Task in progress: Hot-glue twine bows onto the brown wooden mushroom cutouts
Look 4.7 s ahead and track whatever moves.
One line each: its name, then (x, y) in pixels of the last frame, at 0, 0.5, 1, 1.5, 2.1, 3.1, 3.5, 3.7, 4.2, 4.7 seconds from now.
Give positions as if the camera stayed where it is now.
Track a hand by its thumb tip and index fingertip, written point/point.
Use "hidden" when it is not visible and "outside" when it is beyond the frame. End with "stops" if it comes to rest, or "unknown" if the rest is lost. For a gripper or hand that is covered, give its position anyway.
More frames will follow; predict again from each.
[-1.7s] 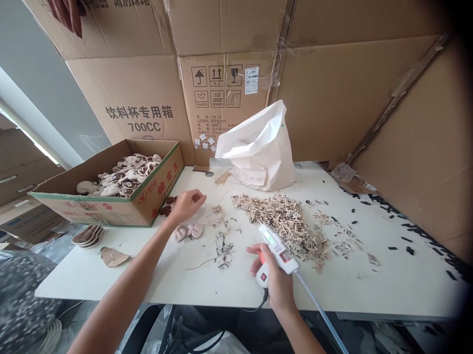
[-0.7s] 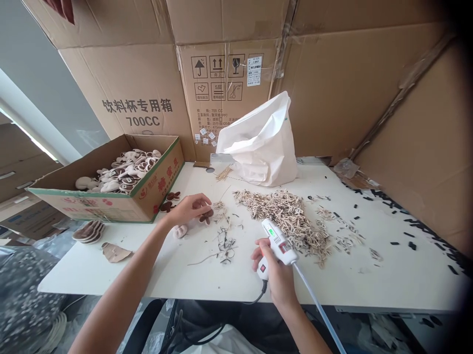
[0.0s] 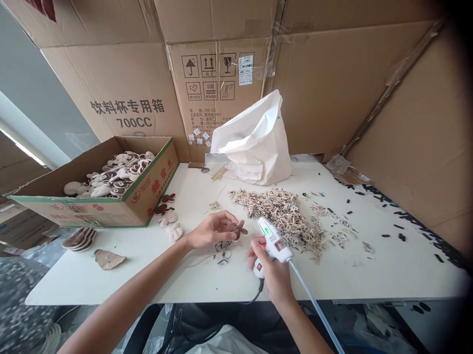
white hot glue gun: (273, 243) (270, 242) (267, 243) (268, 243) (277, 243) (269, 241) (263, 245) stops
brown and cream bunny-shaped cutout: (234, 229) (239, 238) (240, 240) (239, 242) (246, 236) (233, 219) stops
left hand: (237, 237)/(237, 225) (244, 247)/(243, 234) (246, 244)/(243, 238) (238, 224)/(236, 227) (232, 217)/(224, 227) (236, 221)/(235, 218) stops
right hand: (253, 240)/(254, 243) (251, 240)/(252, 242) (249, 241)/(249, 245) (250, 241)/(250, 245) (256, 237)/(259, 239) (256, 240)/(251, 249) (250, 243)/(248, 260) (250, 243)/(247, 259) (250, 244)/(248, 261) (249, 245)/(249, 265)

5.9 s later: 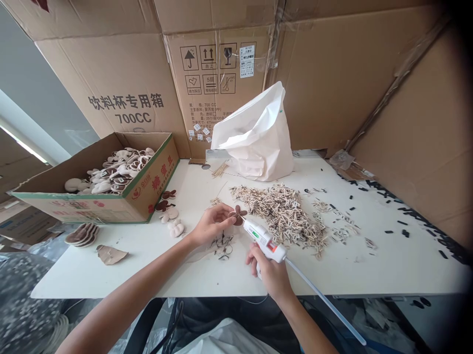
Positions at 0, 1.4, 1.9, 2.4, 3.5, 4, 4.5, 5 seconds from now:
white hot glue gun: (264, 243) (267, 239) (274, 237) (278, 237) stops
brown and cream bunny-shaped cutout: (236, 216) (235, 213) (246, 231) (251, 232) stops
left hand: (236, 218)/(237, 215) (233, 213)/(233, 211) (245, 235)/(244, 229) (242, 233)/(245, 229) (235, 200)/(230, 207) (240, 211)/(239, 213) (240, 209)/(241, 209) (243, 211)/(239, 207)
right hand: (250, 243)/(251, 260) (255, 237)/(252, 245) (251, 237)/(255, 236) (254, 236)/(258, 235) stops

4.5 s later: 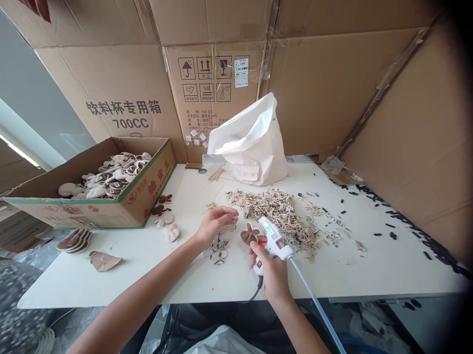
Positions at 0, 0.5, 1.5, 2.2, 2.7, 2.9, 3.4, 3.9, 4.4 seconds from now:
left hand: (235, 213)/(236, 213) (238, 215)/(235, 211) (240, 216)/(238, 214) (246, 229)/(246, 227) (248, 239)/(243, 234) (250, 240)/(244, 235) (251, 241)/(243, 227) (251, 240)/(240, 230) (251, 242)/(241, 232)

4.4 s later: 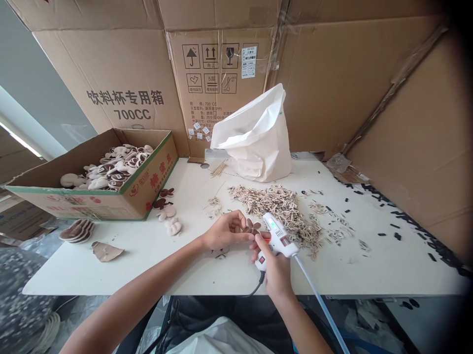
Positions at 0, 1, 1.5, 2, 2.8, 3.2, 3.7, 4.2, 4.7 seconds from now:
white hot glue gun: (279, 238) (278, 239) (277, 237) (278, 238) (277, 238) (275, 237) (262, 239) (268, 238) (272, 238)
brown and cream bunny-shaped cutout: (251, 229) (252, 228) (251, 231) (251, 231) (251, 230) (249, 231) (240, 237) stops
small twine bow: hidden hidden hidden (215, 202) (227, 206) (231, 206) (231, 208) (232, 212) (246, 240)
left hand: (254, 239)/(244, 229) (252, 230)/(245, 228) (209, 198)/(213, 195) (213, 198)/(214, 199) (228, 201)/(225, 201) (232, 205)/(233, 203) (231, 204)/(231, 204) (234, 209)/(235, 209) (246, 238)/(250, 237)
right hand: (256, 233)/(258, 233) (257, 233)/(258, 235) (257, 233)/(258, 236) (256, 233)/(258, 237) (256, 233)/(258, 236) (255, 233)/(257, 236) (244, 237)/(248, 242) (249, 236)/(250, 237) (251, 236)/(252, 237)

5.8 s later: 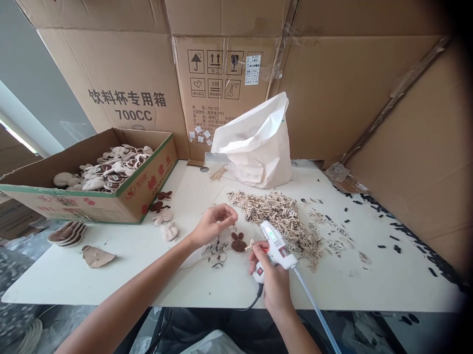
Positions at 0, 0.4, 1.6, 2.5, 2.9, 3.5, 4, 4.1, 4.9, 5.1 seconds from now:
small twine bow: (250, 245) (250, 246) (241, 230) (239, 235) stops
left hand: (239, 217)/(237, 218) (219, 200)/(214, 201) (243, 230)/(242, 228) (239, 232)/(241, 233) (239, 231)/(241, 233) (239, 233)/(239, 234) (239, 234)/(239, 235) (239, 235)/(239, 236) (241, 254)/(240, 238) (241, 252)/(240, 236)

